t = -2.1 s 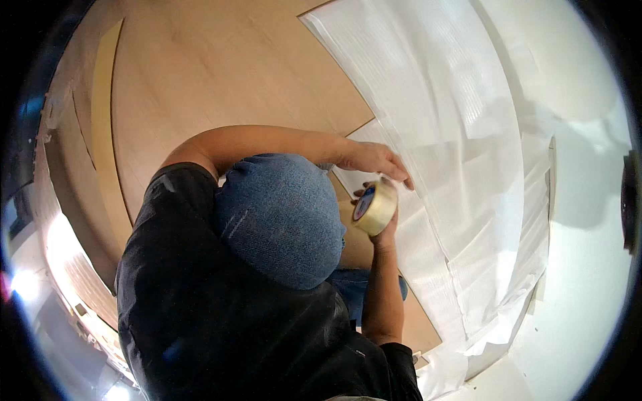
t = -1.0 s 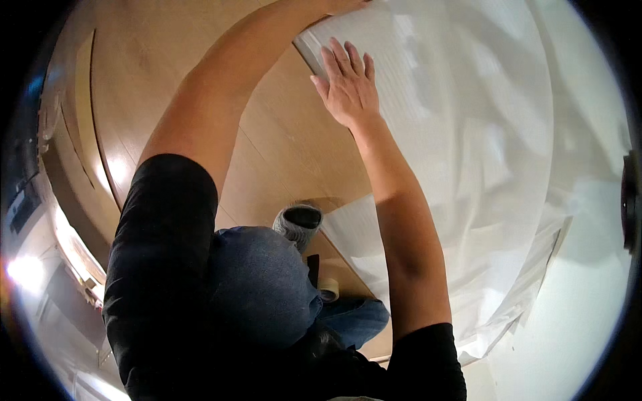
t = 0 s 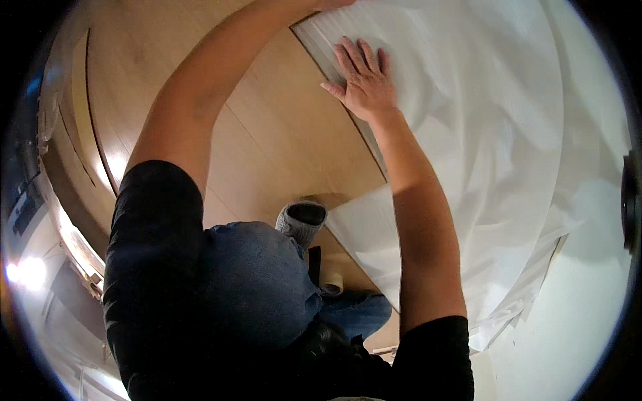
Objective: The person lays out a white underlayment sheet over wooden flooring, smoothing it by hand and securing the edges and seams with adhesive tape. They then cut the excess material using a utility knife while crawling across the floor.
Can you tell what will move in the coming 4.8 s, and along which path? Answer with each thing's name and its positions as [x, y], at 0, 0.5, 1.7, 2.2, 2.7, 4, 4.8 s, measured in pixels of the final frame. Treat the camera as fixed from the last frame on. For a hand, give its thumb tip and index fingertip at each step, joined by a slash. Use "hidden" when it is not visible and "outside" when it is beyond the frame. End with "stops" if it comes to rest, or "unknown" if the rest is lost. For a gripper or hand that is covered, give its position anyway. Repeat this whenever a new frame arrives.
roll of clear packing tape: [332, 283] [332, 283] [338, 280] [414, 308] [416, 294] [383, 153] [387, 149]
white foam underlayment sheet: [476, 140] [477, 191] [473, 210] stops
left hand: outside [338, 31]/[349, 11] [380, 179]/[403, 174] [398, 259]/[398, 243] [402, 230]/[401, 226] [311, 10]/[307, 7] [313, 13]/outside
right hand: [325, 84]/[340, 47] [327, 122]/[351, 86] [341, 268]/[348, 265] [419, 283]/[423, 275] [416, 268]/[439, 265] [394, 141]/[403, 119] [395, 138]/[404, 118]

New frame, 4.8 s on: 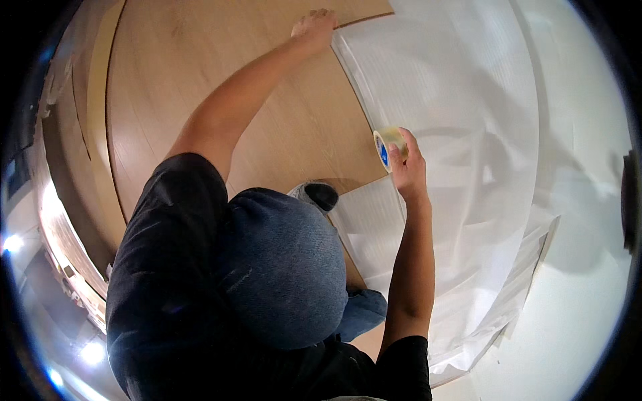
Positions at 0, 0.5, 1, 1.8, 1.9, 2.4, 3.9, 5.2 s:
roll of clear packing tape: [390, 147] [393, 147] [428, 250] [420, 250] [419, 250] [421, 249] [420, 241] [423, 238]
left hand: [332, 34]/[332, 22] [356, 64]/[346, 38] [340, 54]/[333, 24] [351, 51]/[338, 16] [363, 59]/[362, 26] [430, 178]/[453, 172] [409, 204]/[433, 205] [361, 147]/[382, 152]
right hand: [393, 144]/[401, 130] [391, 150]/[402, 130] [421, 256]/[422, 246] [416, 253]/[415, 247] [415, 252]/[414, 247] [416, 252]/[415, 248] [416, 235]/[414, 239] [415, 234]/[420, 232]

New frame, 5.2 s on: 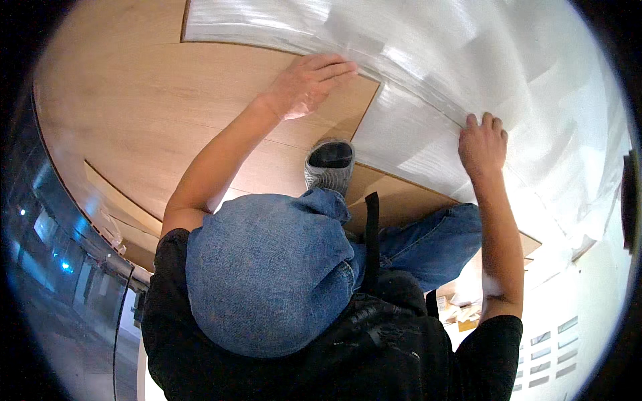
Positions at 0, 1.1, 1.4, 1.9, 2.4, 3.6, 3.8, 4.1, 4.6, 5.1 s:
roll of clear packing tape: [473, 130] [486, 145] [486, 145] [486, 145] [486, 145] [486, 145] [486, 145] [486, 145] [486, 145] [475, 141]
white foam underlayment sheet: [471, 55] [471, 55] [471, 55] [471, 55] [471, 55] [499, 112] [495, 115] [475, 97] [471, 79] [471, 79]
left hand: [328, 85]/[351, 72] [275, 60]/[288, 50] [218, 42]/[224, 33] [334, 125]/[338, 103] [478, 244]/[475, 228] [533, 101]/[546, 88] [532, 102]/[548, 91] [536, 107]/[551, 97] [469, 82]/[484, 73] [449, 97]/[467, 84]
right hand: [463, 128]/[468, 121] [394, 111]/[388, 89] [409, 126]/[412, 104] [451, 172]/[459, 160] [461, 170]/[468, 161] [550, 164]/[558, 166] [548, 166]/[561, 168] [503, 160]/[518, 148] [514, 159]/[526, 150] [472, 152]/[469, 125]

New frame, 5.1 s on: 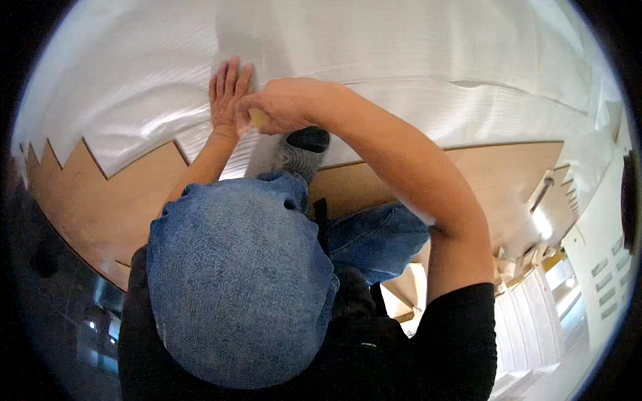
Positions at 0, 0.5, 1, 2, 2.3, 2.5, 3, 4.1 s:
roll of clear packing tape: [258, 117] [518, 99] [500, 86] [506, 95] [506, 97] [494, 91] stops
left hand: [252, 90]/[249, 65] [247, 90]/[242, 67] [449, 43]/[462, 25] [369, 123]/[393, 99] [213, 148]/[224, 118] [186, 154]/[187, 126] [199, 161]/[189, 138] [510, 53]/[521, 46]
right hand: [268, 127]/[252, 106] [508, 114]/[507, 108] [487, 93]/[487, 92] [478, 86]/[476, 80] [477, 80]/[479, 78] [427, 81]/[433, 64] [454, 143]/[468, 137] [529, 80]/[538, 84]

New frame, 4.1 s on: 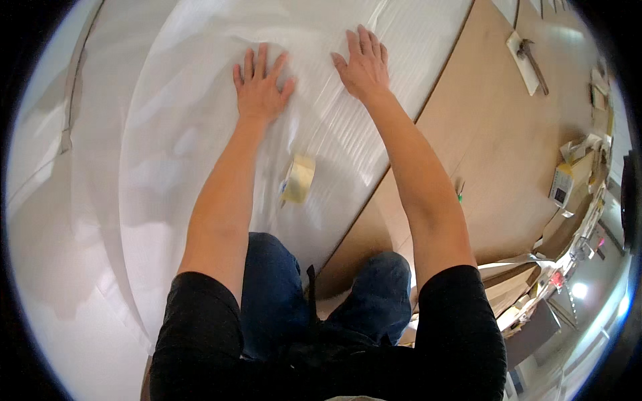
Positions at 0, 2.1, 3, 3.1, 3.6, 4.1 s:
roll of clear packing tape: [298, 178] [300, 175] outside outside outside outside
left hand: [292, 79]/[286, 54] outside unknown
right hand: [337, 57]/[353, 35] [297, 183]/[292, 185] outside outside outside outside

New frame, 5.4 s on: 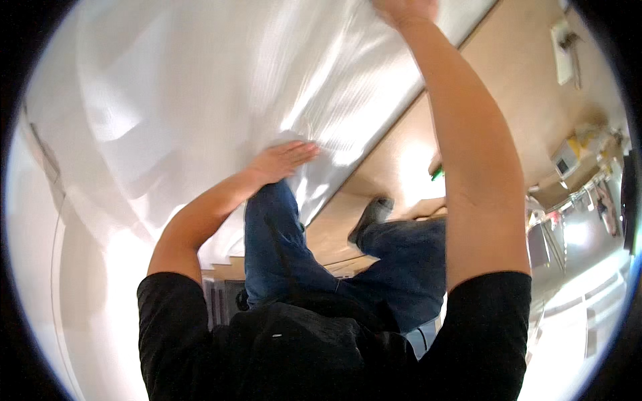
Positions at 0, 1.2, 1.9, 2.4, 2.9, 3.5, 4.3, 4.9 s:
green utility knife: [437, 172] hidden [535, 142] [555, 116] stops
right hand: outside [430, 156]/[436, 141] [522, 114]/[521, 108] [547, 86]/[546, 91] unknown

